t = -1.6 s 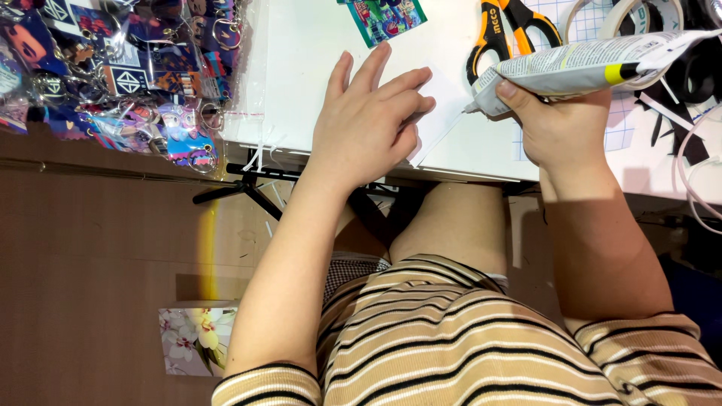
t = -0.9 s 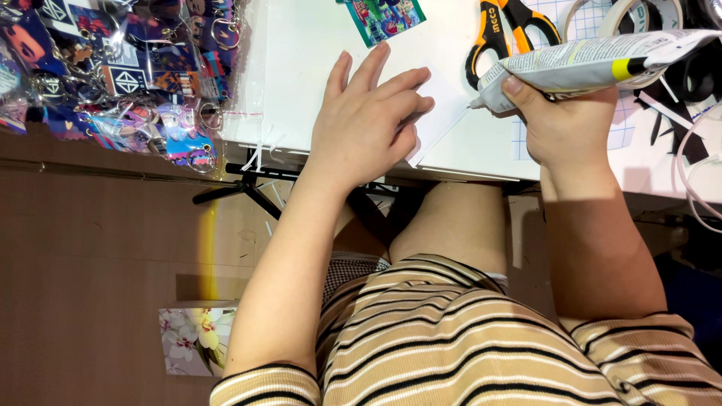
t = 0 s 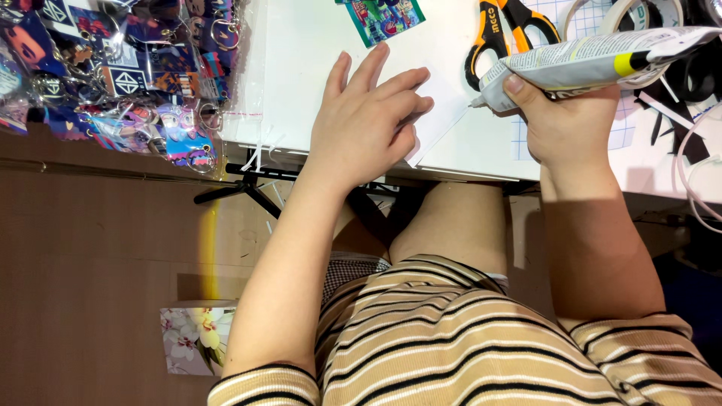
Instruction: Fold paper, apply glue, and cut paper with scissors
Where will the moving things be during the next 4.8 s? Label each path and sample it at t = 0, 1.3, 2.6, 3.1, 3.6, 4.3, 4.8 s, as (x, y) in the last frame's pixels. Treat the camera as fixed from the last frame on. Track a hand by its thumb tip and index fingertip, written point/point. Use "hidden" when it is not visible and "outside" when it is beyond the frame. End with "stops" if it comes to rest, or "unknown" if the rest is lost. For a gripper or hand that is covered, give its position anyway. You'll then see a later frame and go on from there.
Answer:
silver E7000 glue tube: (578, 65) (564, 72) (538, 95) (524, 108) (526, 102) (553, 79) (567, 67)
right hand: (510, 73)/(529, 58) (496, 83)/(521, 57) (470, 112)/(493, 94) (454, 127)/(468, 111) (459, 123)/(480, 104) (481, 93)/(510, 56) (497, 80)/(523, 49)

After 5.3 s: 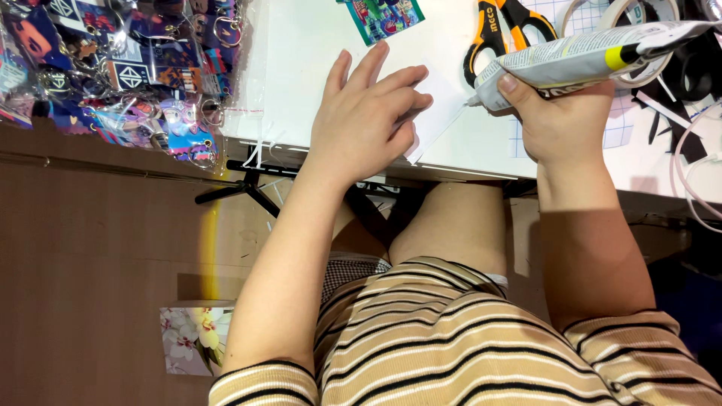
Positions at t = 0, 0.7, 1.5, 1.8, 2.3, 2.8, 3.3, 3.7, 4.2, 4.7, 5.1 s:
silver E7000 glue tube: (570, 61) (583, 55) (560, 76) (560, 87) (576, 76) (568, 73) (560, 96) (559, 93) (539, 118) (586, 89) (599, 83)
right hand: (504, 72)/(528, 46) (513, 68)/(562, 12) (494, 80)/(526, 51) (491, 89)/(518, 70) (505, 78)/(545, 44) (495, 85)/(521, 62) (485, 94)/(495, 76) (482, 96)/(491, 78) (468, 102)/(483, 84) (508, 83)/(529, 68) (522, 89)/(540, 54)

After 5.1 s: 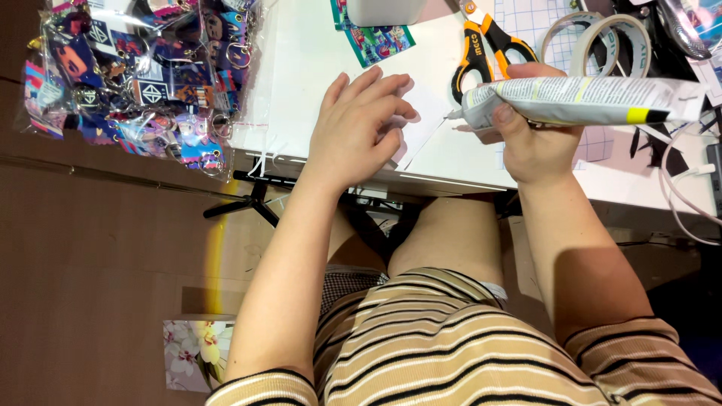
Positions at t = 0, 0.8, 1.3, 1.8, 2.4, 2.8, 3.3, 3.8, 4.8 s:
silver E7000 glue tube: (570, 100) (569, 47) (476, 66) (465, 60) (458, 46) stops
left hand: (388, 133)/(409, 122) (393, 124)/(400, 96) (395, 129)/(400, 73) (390, 124)/(400, 68) (389, 119)/(404, 83) (392, 115)/(400, 81) (393, 110)/(398, 81) (393, 110)/(396, 85) (378, 98)/(371, 103)
right hand: (501, 106)/(518, 76) (553, 65)/(563, 35) (517, 54)/(495, 26) (491, 43)/(467, 23) (502, 49)/(462, 24) (500, 100)/(490, 88) (500, 105)/(492, 98) (495, 108)/(486, 103) (500, 104)/(503, 115)

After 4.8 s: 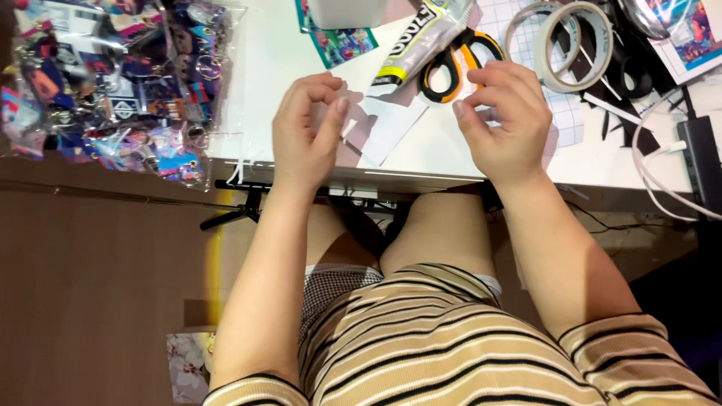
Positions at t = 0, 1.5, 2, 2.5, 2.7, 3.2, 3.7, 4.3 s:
thin white paper strip: (613, 109) (613, 109) (613, 109) (613, 109) (613, 109) (608, 111) (604, 113) (583, 120)
right hand: (463, 97)/(468, 107) (522, 99)/(526, 97) (524, 93)/(536, 86) (517, 96)/(528, 91) (521, 97)/(527, 91) (590, 91)/(588, 85) (629, 117)/(631, 113) (603, 137)/(610, 127)

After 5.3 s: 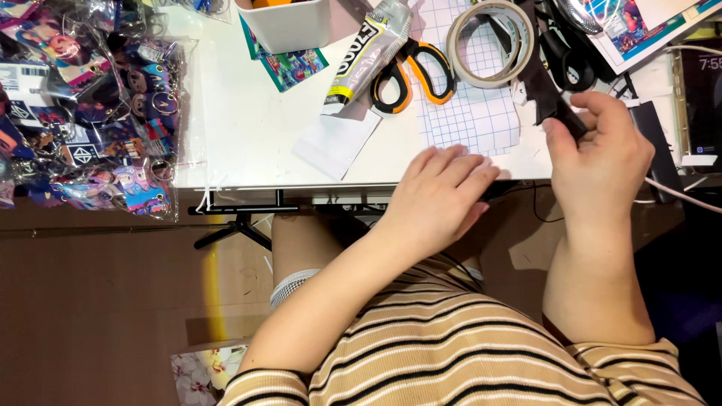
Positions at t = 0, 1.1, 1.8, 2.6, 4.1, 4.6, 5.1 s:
long black paper strip: (557, 106) (534, 103) (493, 166) (478, 151) (488, 193) (470, 201) (429, 213)
left hand: (480, 206)/(491, 168) (454, 166)/(450, 130) (482, 167)/(485, 164) (479, 210)/(468, 204) (458, 191)/(458, 193) (441, 228)/(437, 193) (418, 214)/(432, 200)
right hand: (553, 124)/(575, 103) (556, 121)/(562, 107) (506, 159)/(509, 146) (511, 148)/(511, 138) (491, 186)/(502, 172) (483, 184)/(503, 163) (440, 223)/(436, 219)

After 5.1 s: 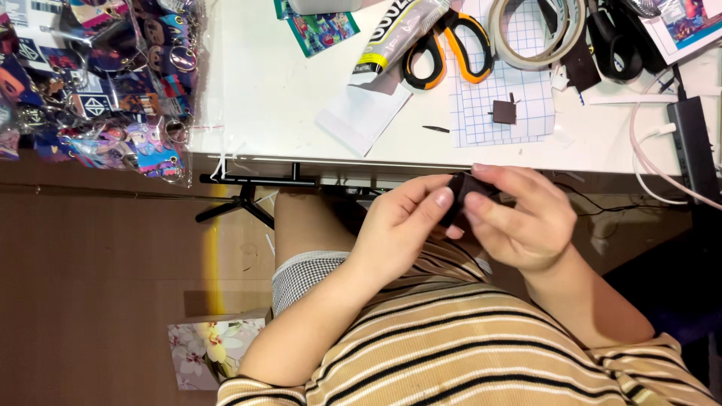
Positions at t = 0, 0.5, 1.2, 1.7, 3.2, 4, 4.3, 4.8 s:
orange and black scissors: (440, 32) (440, 32) (440, 32) (440, 32) (501, 33) (527, 62) (515, 59) (482, 55)
long black paper strip: (460, 196) (457, 204) (444, 217) (438, 207) (367, 57) (321, 78) (321, 84) (325, 113)
left hand: (449, 196)/(463, 183) (449, 201)/(458, 196) (432, 204)/(439, 202) (430, 200)/(430, 195) (353, 52)/(357, 36) (303, 73)/(307, 59) (306, 79)/(310, 65) (315, 99)/(326, 92)
right hand: (472, 207)/(467, 202) (470, 188)/(467, 189) (453, 192)/(454, 207) (447, 170)/(442, 191) (537, 42)/(520, 22) (564, 75)/(549, 51) (541, 58)/(547, 65) (502, 65)/(482, 66)

